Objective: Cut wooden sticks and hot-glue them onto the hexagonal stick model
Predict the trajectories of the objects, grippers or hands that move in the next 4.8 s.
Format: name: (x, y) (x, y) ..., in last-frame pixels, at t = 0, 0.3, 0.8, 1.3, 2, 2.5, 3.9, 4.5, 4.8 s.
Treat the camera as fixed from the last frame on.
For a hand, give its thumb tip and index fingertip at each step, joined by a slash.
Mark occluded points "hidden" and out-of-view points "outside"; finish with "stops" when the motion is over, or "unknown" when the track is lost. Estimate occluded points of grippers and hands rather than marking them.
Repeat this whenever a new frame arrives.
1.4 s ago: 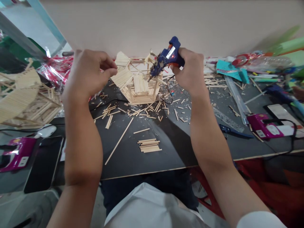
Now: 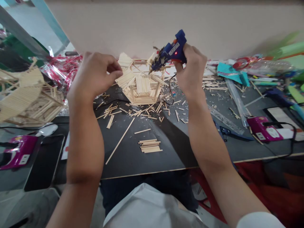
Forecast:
blue hot glue gun: (172, 51) (194, 46) (189, 94) (191, 97) stops
short wooden stick: (143, 131) (143, 131) (143, 131) (143, 131) (140, 134) (138, 136) (150, 84) stops
left hand: (123, 73)/(122, 74) (119, 71)/(117, 73) (138, 84)/(139, 87) (150, 88)/(148, 88) (132, 80)/(143, 82) (138, 68)/(130, 83) (139, 81)/(140, 84) stops
right hand: (167, 63)/(170, 44) (185, 62)/(188, 56) (189, 100)/(193, 101) (147, 130)/(145, 130) (139, 134)/(137, 133) (139, 134)/(135, 133) (155, 90)/(147, 90) (153, 90)/(147, 89) (156, 89)/(149, 87)

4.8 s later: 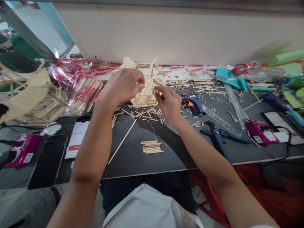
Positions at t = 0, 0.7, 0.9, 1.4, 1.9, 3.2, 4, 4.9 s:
blue hot glue gun: (191, 99) (191, 99) (191, 99) (190, 99) (205, 89) (177, 53) (174, 54) (172, 59)
left hand: (143, 85)/(144, 87) (149, 86)/(153, 87) (149, 86)/(153, 88) (147, 89)/(152, 84) (142, 90)/(141, 91) (134, 88)/(136, 89) (137, 87)/(135, 89) (136, 86)/(135, 89)
right hand: (158, 92)/(151, 89) (156, 98)/(150, 92) (173, 93)/(167, 85) (186, 104)/(196, 107) (200, 98)/(200, 99) (178, 63)/(177, 46) (178, 63)/(172, 47) (175, 68)/(170, 54)

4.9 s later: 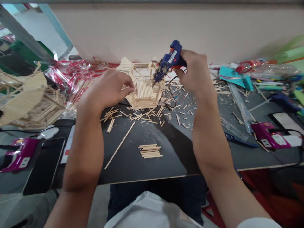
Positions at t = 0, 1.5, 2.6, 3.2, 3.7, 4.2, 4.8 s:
blue hot glue gun: (171, 59) (189, 97) (189, 97) (189, 97) hidden hidden hidden
short wooden stick: (148, 145) hidden (167, 81) (155, 77) (155, 84) (150, 86) (157, 90)
left hand: (133, 88)/(132, 91) (134, 88)/(133, 90) (139, 82)/(140, 84) (148, 84)/(150, 86) (144, 79)/(151, 84) (142, 78)/(147, 82) (153, 80)/(160, 84)
right hand: (174, 68)/(169, 53) (146, 144)/(143, 143) (164, 79)/(171, 80) (155, 77)/(168, 77) (161, 96)/(161, 96) (155, 96)/(150, 92) (161, 100)/(158, 102)

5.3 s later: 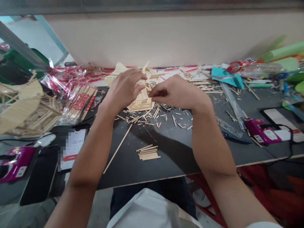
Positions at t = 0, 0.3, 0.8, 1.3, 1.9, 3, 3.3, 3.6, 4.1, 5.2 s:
left hand: (143, 86)/(149, 81) (141, 87)/(144, 83) (140, 88)/(141, 87) (140, 88)/(141, 87) (141, 89)/(142, 87) (141, 88)/(142, 87) (141, 88)/(143, 87) (141, 88)/(144, 86) (141, 88)/(146, 83) (126, 76)/(124, 73)
right hand: (154, 100)/(150, 101) (152, 99)/(148, 102) (151, 98)/(146, 100) (152, 99)/(148, 99) (150, 100)/(148, 99) (153, 98)/(149, 98) (153, 98)/(148, 98) (152, 98)/(149, 99) (154, 98)/(149, 100) (157, 94)/(152, 93)

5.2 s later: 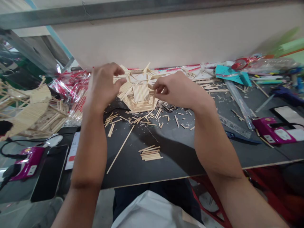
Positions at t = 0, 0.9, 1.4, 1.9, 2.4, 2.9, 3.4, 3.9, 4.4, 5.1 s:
blue hot glue gun: hidden (186, 100) (200, 87) (188, 76) (173, 62) (168, 64) (167, 65) (173, 60) (189, 84) (187, 97)
left hand: (127, 78)/(125, 75) (105, 74)/(105, 72) (83, 79)/(90, 85) (92, 97)/(90, 99) (102, 97)/(99, 100) (108, 95)/(101, 99) (108, 93)/(105, 96) (145, 97)/(145, 91) (149, 99)/(146, 87) (150, 100)/(147, 95)
right hand: (158, 94)/(153, 94) (186, 104)/(193, 107) (196, 97)/(199, 95) unknown

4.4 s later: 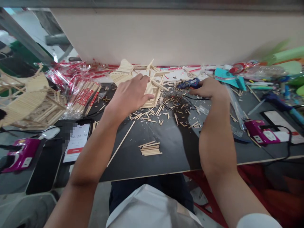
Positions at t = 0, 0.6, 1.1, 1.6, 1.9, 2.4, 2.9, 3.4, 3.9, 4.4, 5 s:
blue hot glue gun: (191, 84) (190, 95) stops
short wooden stick: (147, 144) (147, 144) (147, 144) (145, 138) (143, 134) (141, 126) (163, 78) (157, 86) (159, 89) (153, 91) (153, 89)
left hand: (152, 95)/(150, 83) (153, 96)/(150, 91) (152, 96)/(151, 93) (120, 78)/(122, 84) (117, 78)/(126, 83) (122, 80)/(118, 77) (117, 71)/(117, 79) (125, 73)/(122, 77) (140, 85)/(142, 83) (142, 87)/(144, 84) (142, 87)/(144, 87)
right hand: (190, 93)/(197, 92) (190, 94)/(194, 96) (180, 101)/(182, 101) (142, 136)/(141, 140) (143, 140)/(140, 142) (148, 127)/(145, 128) (166, 77)/(168, 77) (163, 86)/(155, 83) (163, 87)/(161, 92) (158, 94)/(154, 95) (156, 95)/(152, 92)

